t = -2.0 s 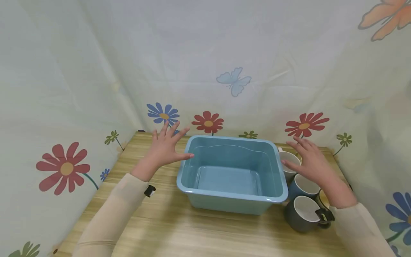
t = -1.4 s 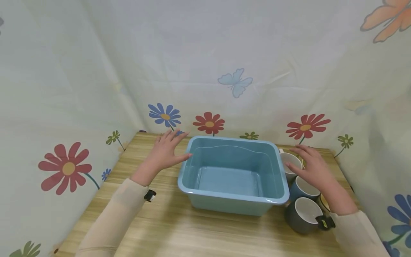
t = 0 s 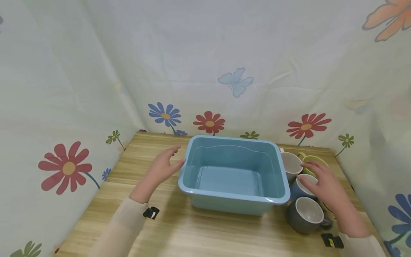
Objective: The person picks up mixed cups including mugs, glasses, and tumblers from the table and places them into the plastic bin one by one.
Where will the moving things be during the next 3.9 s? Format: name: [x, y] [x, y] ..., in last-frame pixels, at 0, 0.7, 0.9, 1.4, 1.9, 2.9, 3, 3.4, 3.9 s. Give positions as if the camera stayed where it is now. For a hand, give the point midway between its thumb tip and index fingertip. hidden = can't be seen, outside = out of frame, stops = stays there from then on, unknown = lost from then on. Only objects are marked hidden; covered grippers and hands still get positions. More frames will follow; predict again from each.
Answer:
left hand: [179, 152] [179, 156] [180, 156] [181, 158] stops
right hand: [292, 171] [296, 182] [297, 187] [296, 200] [296, 206] [292, 205] stops

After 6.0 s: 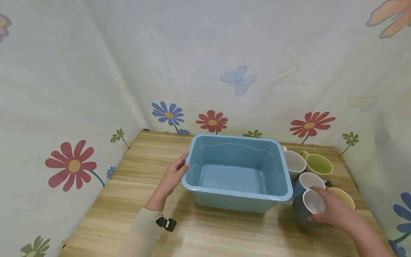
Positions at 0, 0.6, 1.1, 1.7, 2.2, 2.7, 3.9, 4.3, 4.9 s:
dark gray mug with white interior: [310, 208] [326, 191] [330, 175] [326, 164] [316, 156] [301, 151] [248, 147] [238, 151] [225, 156]
right hand: [304, 200] [321, 183] [326, 169] [320, 157] [313, 149] [294, 145] [242, 142] [232, 146] [217, 151]

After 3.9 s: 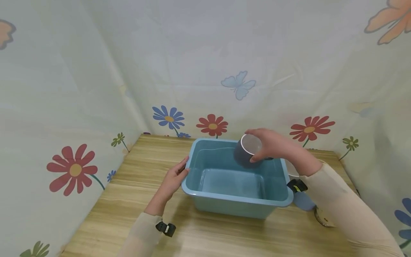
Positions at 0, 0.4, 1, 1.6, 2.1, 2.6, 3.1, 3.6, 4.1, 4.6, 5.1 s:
dark gray mug with white interior: [249, 151] [239, 154] [225, 159] [217, 163] [214, 165] [212, 166] [210, 168] [209, 169] stops
right hand: [242, 146] [233, 150] [218, 155] [210, 158] [207, 160] [204, 160] [202, 163] [201, 164] stops

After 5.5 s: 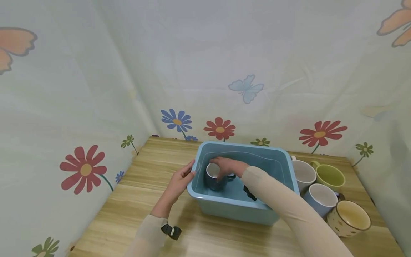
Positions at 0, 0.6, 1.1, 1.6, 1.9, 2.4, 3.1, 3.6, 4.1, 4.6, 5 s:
right hand: [208, 170] [209, 169] [212, 166] [215, 162] [219, 160] [224, 156] [240, 153] [258, 158] [275, 167] [292, 179] [305, 189]

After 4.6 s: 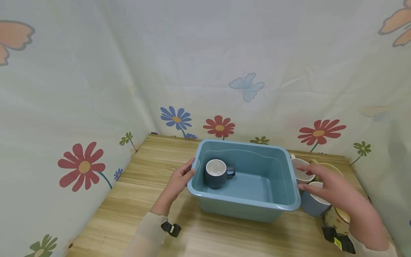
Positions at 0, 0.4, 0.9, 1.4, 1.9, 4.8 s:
right hand: [292, 178] [304, 187] [317, 194] [330, 197] [333, 205] unknown

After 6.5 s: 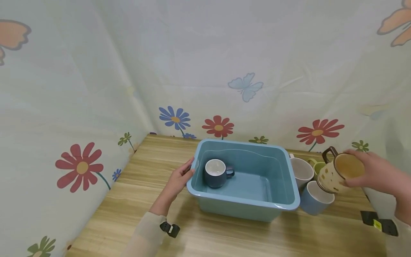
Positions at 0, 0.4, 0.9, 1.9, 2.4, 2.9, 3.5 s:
cream patterned mug with dark handle: [340, 173] [331, 164] [317, 158] [273, 156] [264, 157] [259, 160] [254, 166]
right hand: [337, 168] [328, 158] [311, 152] [265, 151] [257, 151] [252, 154] [246, 161]

